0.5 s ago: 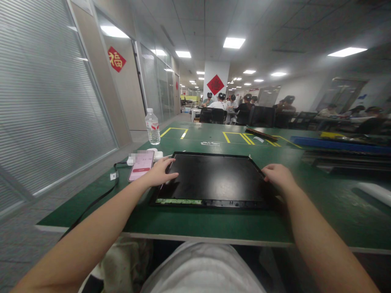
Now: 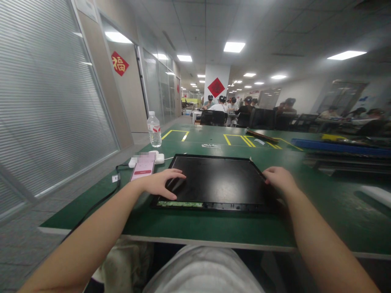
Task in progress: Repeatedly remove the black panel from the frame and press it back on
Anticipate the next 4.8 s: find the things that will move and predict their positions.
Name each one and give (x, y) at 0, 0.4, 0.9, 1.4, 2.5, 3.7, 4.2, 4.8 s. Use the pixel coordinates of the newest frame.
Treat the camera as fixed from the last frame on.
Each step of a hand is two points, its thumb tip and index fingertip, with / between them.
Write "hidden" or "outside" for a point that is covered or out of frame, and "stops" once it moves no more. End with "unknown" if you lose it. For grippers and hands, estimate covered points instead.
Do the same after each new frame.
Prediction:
left hand: (175, 200)/(185, 179) (172, 201)/(188, 179) (172, 199)/(188, 181) (175, 176)/(180, 170) (163, 179)/(170, 177) (165, 178)/(172, 173) (167, 177)/(175, 170) (170, 174)/(177, 161)

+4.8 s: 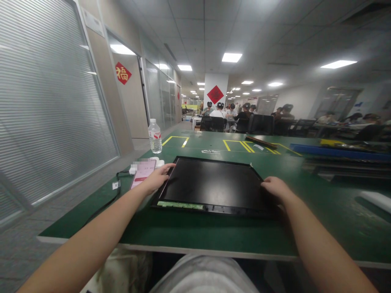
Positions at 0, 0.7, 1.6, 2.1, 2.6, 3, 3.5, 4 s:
left hand: (170, 180)/(177, 167) (171, 178)/(172, 166) (171, 182)/(174, 169) (172, 180)/(172, 167) (171, 172)/(168, 162) (174, 171)/(168, 162) (174, 172)/(175, 168) (177, 175)/(177, 169)

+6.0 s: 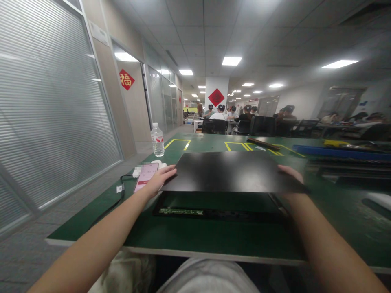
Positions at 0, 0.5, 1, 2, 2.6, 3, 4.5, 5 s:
black flat panel: (227, 171) (255, 168) (282, 166) (285, 169) (281, 170) stops
left hand: (179, 170)/(180, 167) (183, 187)/(184, 176) (186, 192)/(187, 181) (188, 212)/(197, 190) (191, 212)/(198, 191) (191, 212)/(198, 193) (195, 213)/(201, 194) (195, 212)/(201, 195)

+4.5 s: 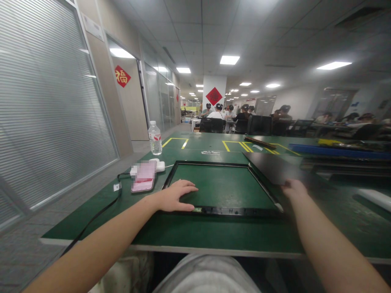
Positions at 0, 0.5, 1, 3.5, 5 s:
black flat panel: (277, 169) (277, 169) (277, 169) (214, 165) (213, 174)
left hand: (193, 210)/(199, 192) (193, 210)/(199, 193) (193, 211)/(199, 193) (168, 166)/(170, 159) (174, 173)/(172, 169)
right hand: (284, 178)/(288, 174) (284, 178)/(289, 175) (283, 180)/(288, 175) (260, 173)/(254, 174) (263, 177)/(262, 177)

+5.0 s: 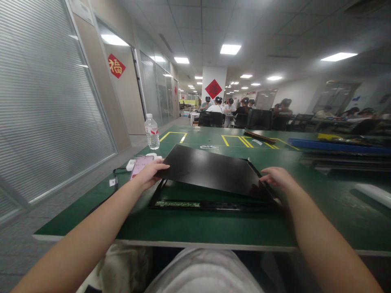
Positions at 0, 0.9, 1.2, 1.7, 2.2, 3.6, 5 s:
black flat panel: (211, 169) (212, 171) (211, 172) (211, 174) (211, 175) (211, 174) (212, 178)
left hand: (172, 168)/(170, 164) (174, 172)/(171, 168) (174, 174)/(170, 171) (178, 172)/(173, 172) (177, 173)/(176, 170) (177, 171)/(174, 167) (175, 181)/(170, 177)

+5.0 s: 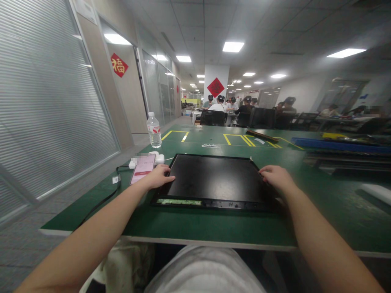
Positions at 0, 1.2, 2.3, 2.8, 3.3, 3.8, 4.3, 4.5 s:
left hand: (177, 179)/(172, 176) (176, 181)/(172, 174) (177, 185)/(177, 171) (174, 198)/(185, 178) (174, 198)/(188, 182) (177, 180)/(178, 173) (167, 177)/(174, 174) (167, 176)/(174, 173)
right hand: (263, 174)/(259, 174) (264, 175)/(259, 174) (264, 174)/(260, 174) (258, 178)/(250, 174) (258, 178)/(250, 176) (260, 175)/(254, 172) (264, 181)/(258, 177) (267, 183)/(258, 177)

